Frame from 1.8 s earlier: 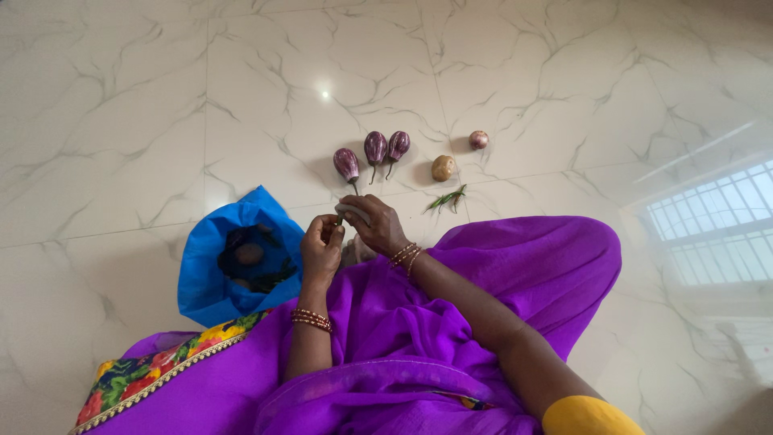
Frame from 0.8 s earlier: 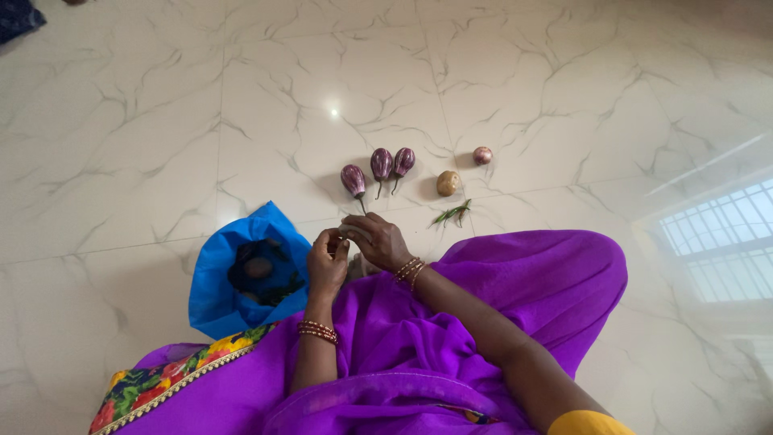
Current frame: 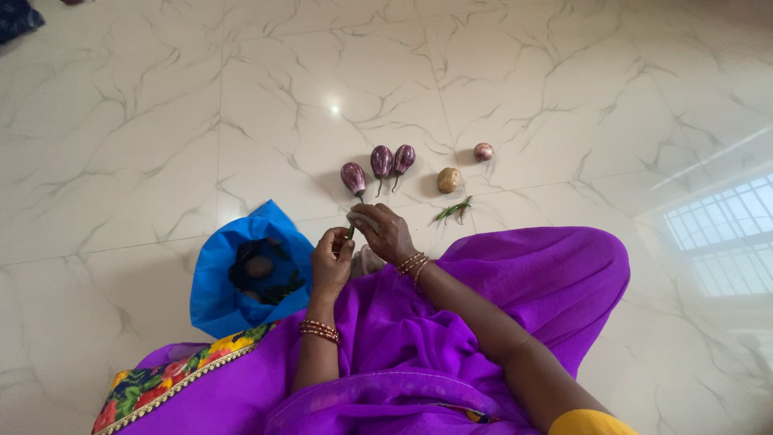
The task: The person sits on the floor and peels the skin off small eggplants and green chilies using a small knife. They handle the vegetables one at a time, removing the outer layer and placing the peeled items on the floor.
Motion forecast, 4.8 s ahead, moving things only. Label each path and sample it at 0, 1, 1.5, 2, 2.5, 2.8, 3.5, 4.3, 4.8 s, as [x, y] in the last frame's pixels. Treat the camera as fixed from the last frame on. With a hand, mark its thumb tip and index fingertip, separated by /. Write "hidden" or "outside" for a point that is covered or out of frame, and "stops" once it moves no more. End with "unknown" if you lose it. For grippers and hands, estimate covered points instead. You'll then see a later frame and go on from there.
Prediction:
small grey scrubbing cloth: [361, 219] [349, 231] [350, 229] [356, 222] [356, 220] [348, 230] [354, 222] stops
right hand: [353, 220]/[353, 210] [346, 235]/[342, 223] [347, 233]/[341, 222] [351, 227]/[349, 215] [351, 225]/[349, 215] [345, 234]/[340, 222] [351, 226]/[348, 216] [348, 229]/[344, 219] [350, 226]/[349, 214]

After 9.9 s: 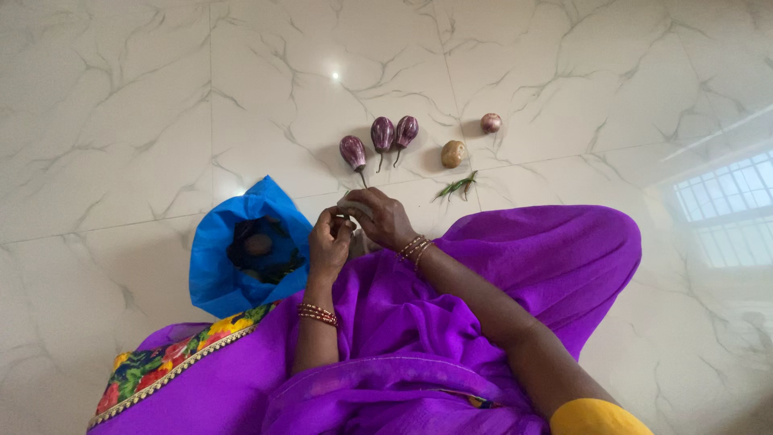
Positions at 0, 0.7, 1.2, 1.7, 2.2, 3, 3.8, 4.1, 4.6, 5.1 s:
right hand: [349, 211]/[348, 197] [351, 212]/[349, 198] [353, 206]/[353, 192] [350, 208]/[350, 195] [348, 213]/[346, 199] [350, 204]/[350, 193] [352, 207]/[351, 193] [346, 214]/[346, 198] [346, 214]/[347, 196] [354, 196]/[359, 182]

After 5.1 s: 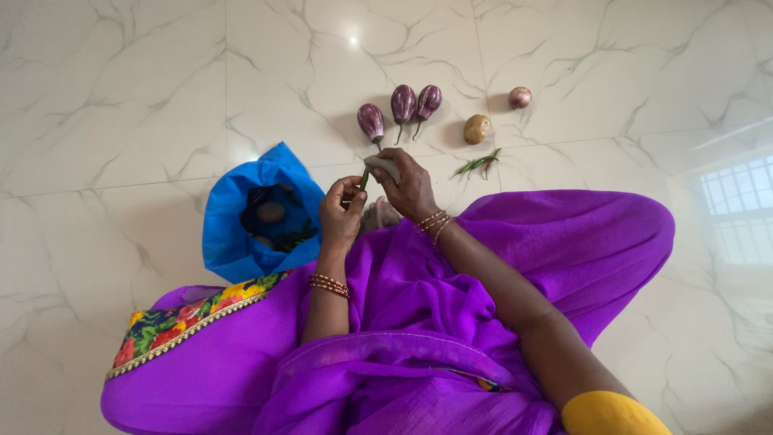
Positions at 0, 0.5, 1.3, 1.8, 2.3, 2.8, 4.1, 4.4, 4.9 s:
single green chili: [364, 179] [359, 168] [364, 178] [386, 171] [434, 166] [448, 169] [431, 148] [428, 156] [428, 156]
small grey scrubbing cloth: [382, 167] [370, 177] [380, 166] [505, 128] [515, 168] [465, 174] [470, 166] [467, 160] [464, 159]
bunch of green chilies: [479, 163] [479, 163] [479, 163] [479, 163] [497, 162] [459, 156] [439, 147] stops
left hand: [365, 194]/[362, 181] [362, 192]/[358, 180] [368, 191]/[364, 181] [387, 187]/[384, 177] [436, 178]/[432, 169] [449, 172]/[444, 166] [431, 162]/[428, 153] [381, 196]/[371, 180] [348, 270]/[360, 256]
right hand: [373, 169]/[379, 155] [365, 182]/[369, 165] [373, 169]/[377, 156] [515, 121]/[508, 107] [518, 158]/[524, 147] [464, 160]/[468, 153] [465, 156]/[470, 150] [464, 152]/[468, 146] [463, 152]/[465, 143]

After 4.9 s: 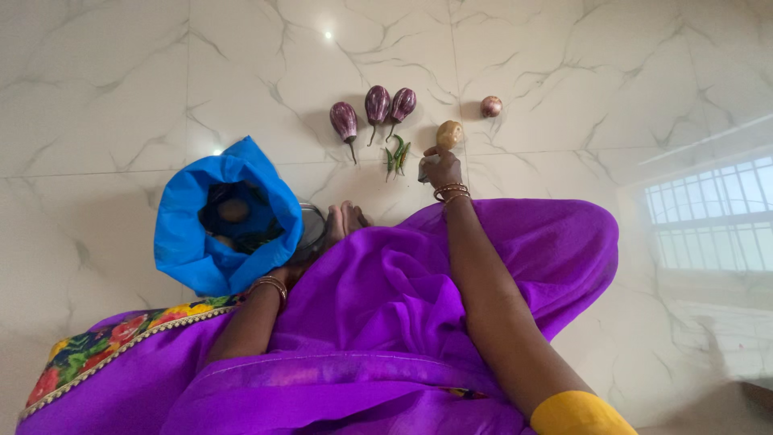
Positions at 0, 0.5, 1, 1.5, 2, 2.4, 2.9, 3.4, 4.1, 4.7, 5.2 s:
left hand: [305, 274]/[319, 261] [313, 279]/[327, 266] [314, 273]/[329, 258] [315, 272]/[330, 259] [306, 267]/[333, 256] [319, 270]/[336, 255] [308, 249]/[337, 249] [309, 255]/[333, 245] [327, 227]/[327, 229] [263, 212]/[256, 213] [244, 205]/[208, 187]
right hand: [424, 161]/[427, 153] [421, 160]/[423, 153] [421, 164]/[423, 156] [421, 166]/[422, 158] [420, 168]/[422, 159] [421, 167]/[423, 159] [421, 168]/[422, 160] [418, 167]/[420, 159] [422, 168]/[423, 159] [418, 169]/[418, 161] [413, 179]/[414, 167]

